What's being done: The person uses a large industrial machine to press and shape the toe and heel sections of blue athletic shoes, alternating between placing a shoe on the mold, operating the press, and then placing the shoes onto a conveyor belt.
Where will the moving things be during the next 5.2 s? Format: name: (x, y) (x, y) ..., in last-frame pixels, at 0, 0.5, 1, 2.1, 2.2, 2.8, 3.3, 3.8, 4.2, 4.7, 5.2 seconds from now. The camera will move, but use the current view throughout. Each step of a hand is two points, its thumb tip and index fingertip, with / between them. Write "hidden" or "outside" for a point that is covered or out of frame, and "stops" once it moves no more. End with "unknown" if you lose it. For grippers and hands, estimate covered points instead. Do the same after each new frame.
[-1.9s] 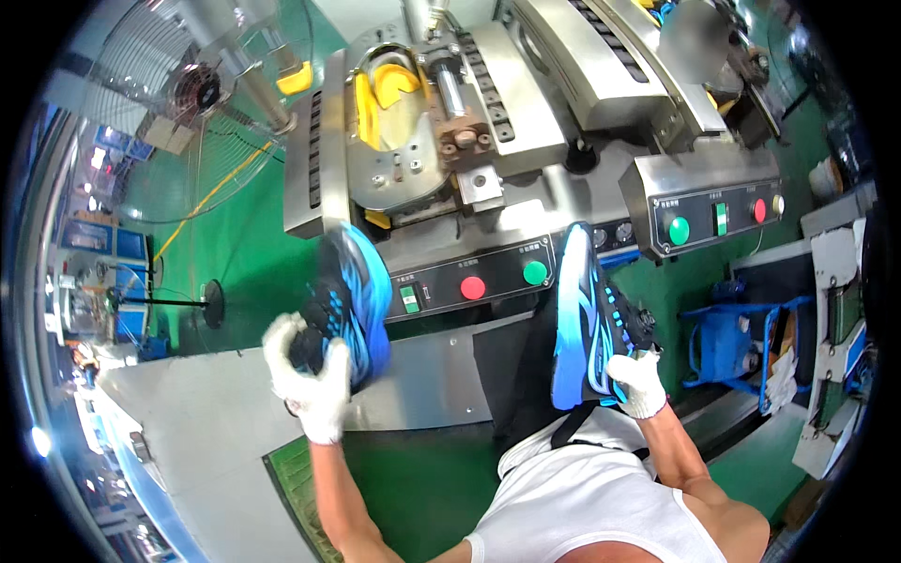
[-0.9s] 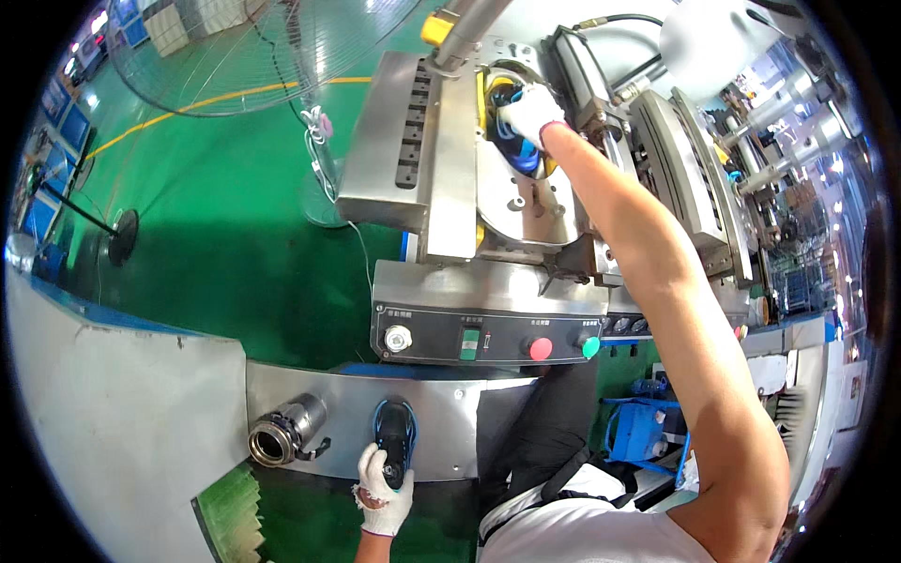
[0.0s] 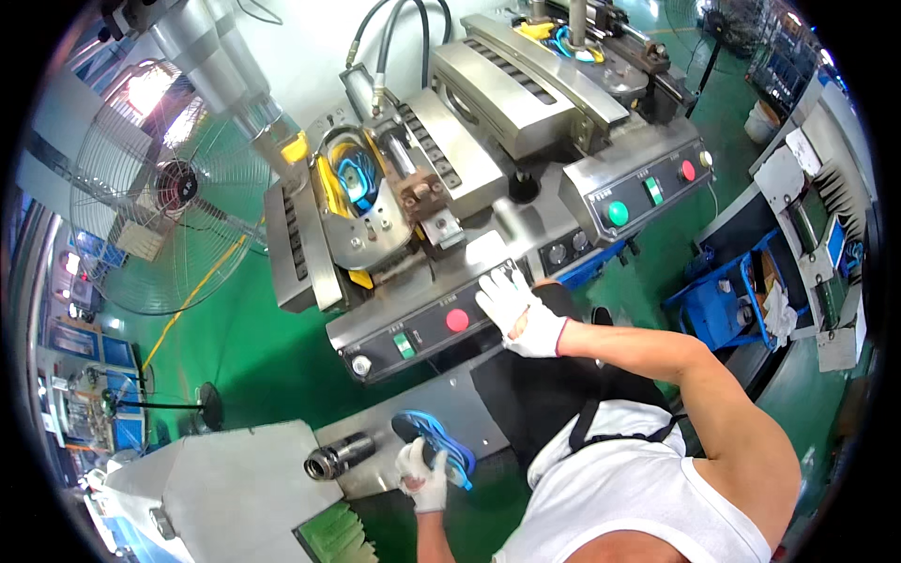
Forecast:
blue and black athletic shoe: (436, 445) (524, 397) (735, 315) hidden hidden hidden (830, 208) (830, 208) hidden hidden hidden
left hand: (444, 455)/(422, 444) (510, 390)/(507, 385) (673, 332)/(691, 301) (562, 345)/(555, 342) (563, 341)/(557, 339) (589, 333)/(576, 317) (555, 335)/(539, 323) (556, 350)/(552, 338) (556, 352)/(552, 336) (539, 344)/(529, 327) (527, 348)/(516, 334)
right hand: (501, 335)/(481, 295) (563, 445)/(546, 377) (738, 348)/(745, 333) (781, 261)/(780, 261) (733, 289)/(734, 285) (549, 364)/(534, 359) (538, 380)/(531, 368) stops

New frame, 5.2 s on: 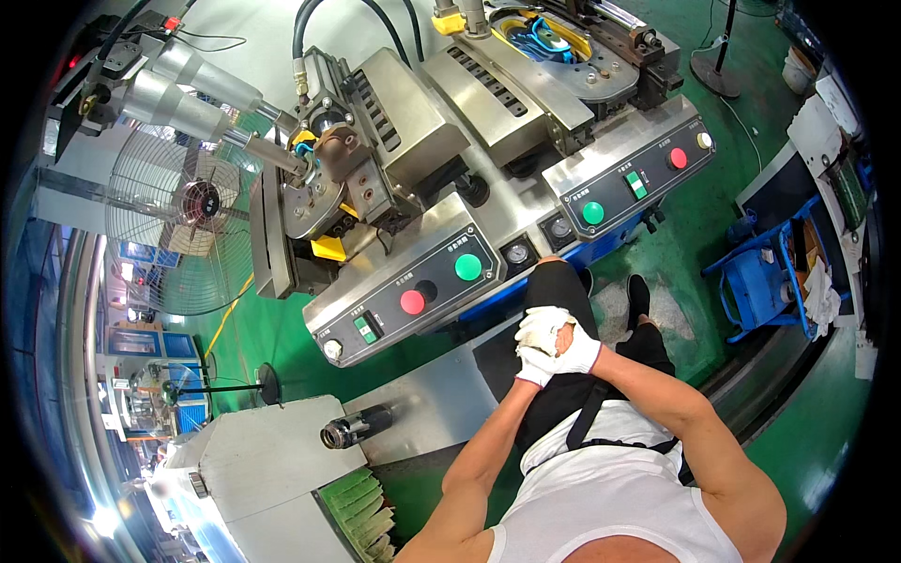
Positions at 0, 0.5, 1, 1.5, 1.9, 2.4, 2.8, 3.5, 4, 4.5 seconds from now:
left hand: (532, 327)/(518, 313) (528, 330)/(518, 316) (530, 328)/(516, 317) (566, 327)/(559, 309) (543, 322)/(530, 309) (539, 320)/(525, 310) (549, 317)/(534, 308) (553, 323)/(541, 313) (573, 334)/(571, 313) (509, 374)/(507, 366)
right hand: (525, 361)/(520, 347) (525, 359)/(520, 344) (525, 362)/(519, 348) (528, 359)/(521, 346) (520, 362)/(515, 351) (529, 359)/(517, 343) (530, 358)/(521, 342) (523, 361)/(515, 347) (530, 355)/(524, 342) (512, 342)/(504, 341)

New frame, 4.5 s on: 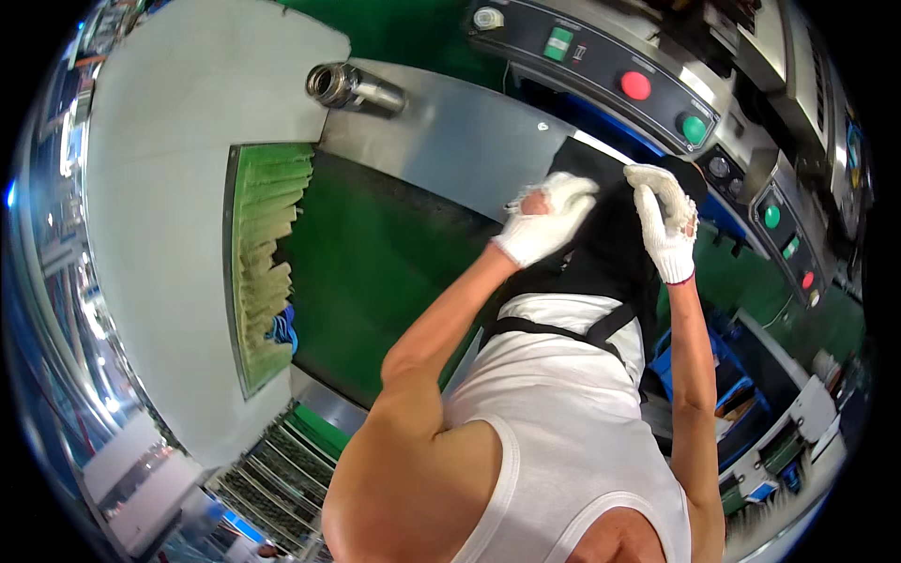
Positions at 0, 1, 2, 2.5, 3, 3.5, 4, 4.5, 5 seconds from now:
blue and black athletic shoe: (283, 328) (289, 332) (613, 250) (787, 371) (745, 328) (766, 338) hidden (839, 126) hidden
left hand: (588, 202)/(592, 192) (273, 335)/(275, 338) (499, 229)/(500, 212) (840, 230)/(862, 226) unknown
right hand: (638, 189)/(633, 179) (770, 274)/(774, 270) (608, 282)/(626, 231) (726, 349)/(724, 319) (692, 342)/(690, 332) (719, 347)/(715, 342) unknown

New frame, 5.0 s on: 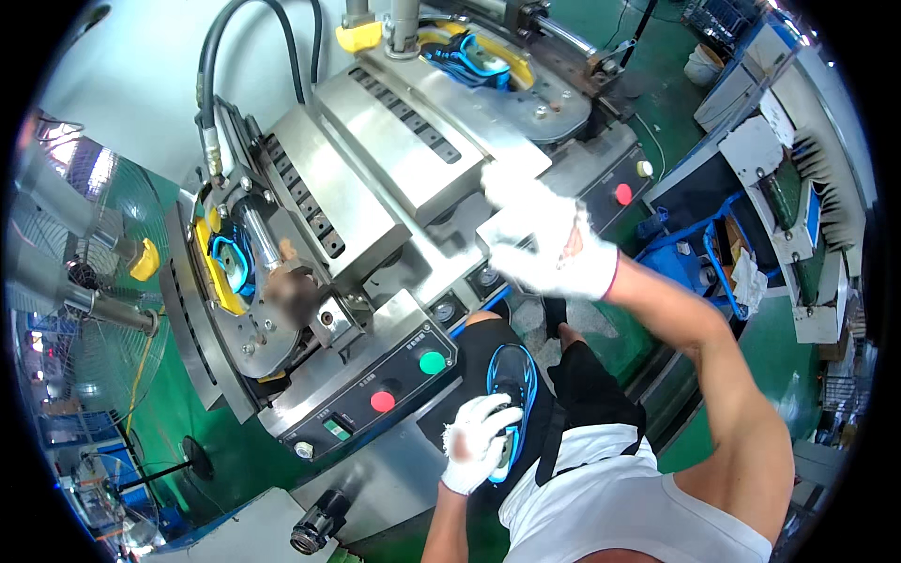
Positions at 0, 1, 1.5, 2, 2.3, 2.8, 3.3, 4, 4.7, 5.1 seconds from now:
blue and black athletic shoe: (508, 401) (697, 372) (818, 329) (832, 254) hidden hidden hidden hidden (830, 238) (830, 238)
blue and black athletic shoe: hidden hidden hidden hidden outside outside outside (412, 562) (400, 550) (526, 409)
left hand: (501, 438)/(517, 415) (677, 376)/(696, 360) (677, 392)/(701, 374) (564, 424)/(564, 407) (551, 417)/(548, 400) (418, 517)/(412, 514) outside (428, 562)/outside (439, 521)/(428, 522) (245, 326)/(210, 304)
right hand: (497, 252)/(488, 184) (617, 410)/(684, 354) (791, 344)/(799, 337) (821, 248)/(829, 262) (776, 295)/(779, 290) (518, 370)/(496, 345) (609, 295)/(599, 273) (618, 284)/(606, 263) (452, 522)/(426, 513) (557, 419)/(535, 381)

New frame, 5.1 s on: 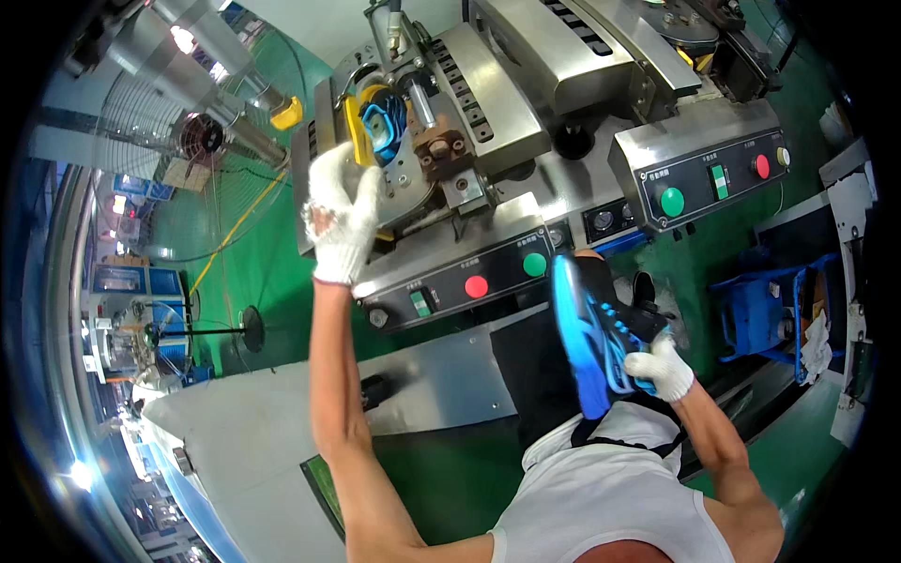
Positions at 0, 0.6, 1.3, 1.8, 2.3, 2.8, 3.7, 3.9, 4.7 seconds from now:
blue and black athletic shoe: (383, 124) (364, 137) (434, 402) (438, 394) (440, 386) (446, 403) (742, 337) (803, 337) hidden
blue and black athletic shoe: (598, 338) (644, 337) (484, 205) (381, 126) (391, 123) (339, 130) stops
left hand: (377, 177)/(350, 151) (358, 109)/(327, 104) (441, 416)/(420, 407) (465, 413)/(445, 401) (462, 412)/(447, 402) (457, 415)/(437, 398) (714, 368)/(752, 330) (706, 369)/(736, 336) (605, 373)/(603, 349)
right hand: (619, 366)/(610, 327) (662, 379)/(667, 370) (519, 228)/(518, 199) (378, 109)/(381, 93) (372, 124)/(383, 108) (486, 299)/(477, 248) (734, 370)/(745, 338) (797, 364)/(803, 352) unknown

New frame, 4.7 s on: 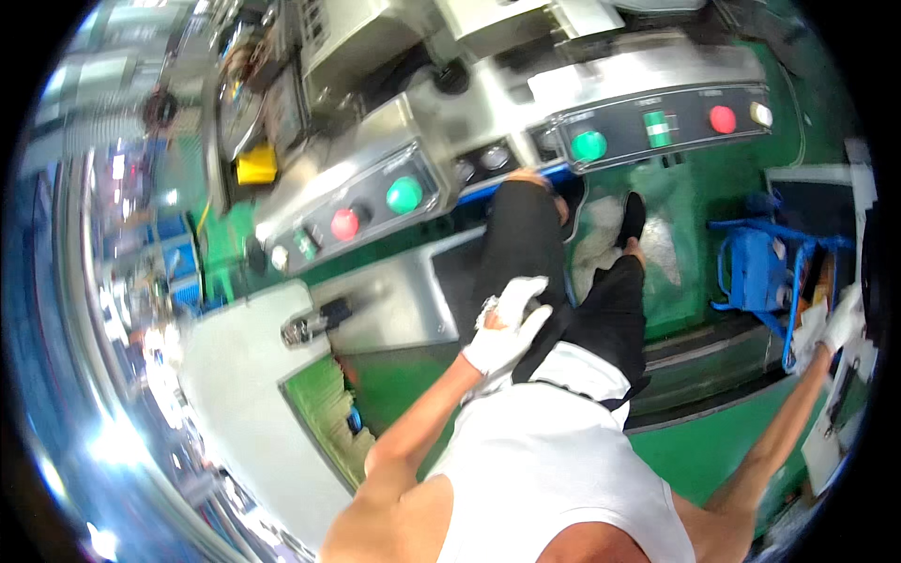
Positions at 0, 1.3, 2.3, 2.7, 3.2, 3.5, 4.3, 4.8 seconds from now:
blue and black athletic shoe: outside outside outside outside outside outside (583, 172) (509, 268)
blue and black athletic shoe: hidden (405, 457) (406, 374) (391, 316) (676, 288) (678, 277) (738, 175) outside
left hand: (542, 312)/(542, 285) (392, 464)/(396, 469) (395, 369)/(394, 369) (449, 325)/(439, 321) outside outside (506, 194)/(518, 178) (490, 311)/(509, 301)

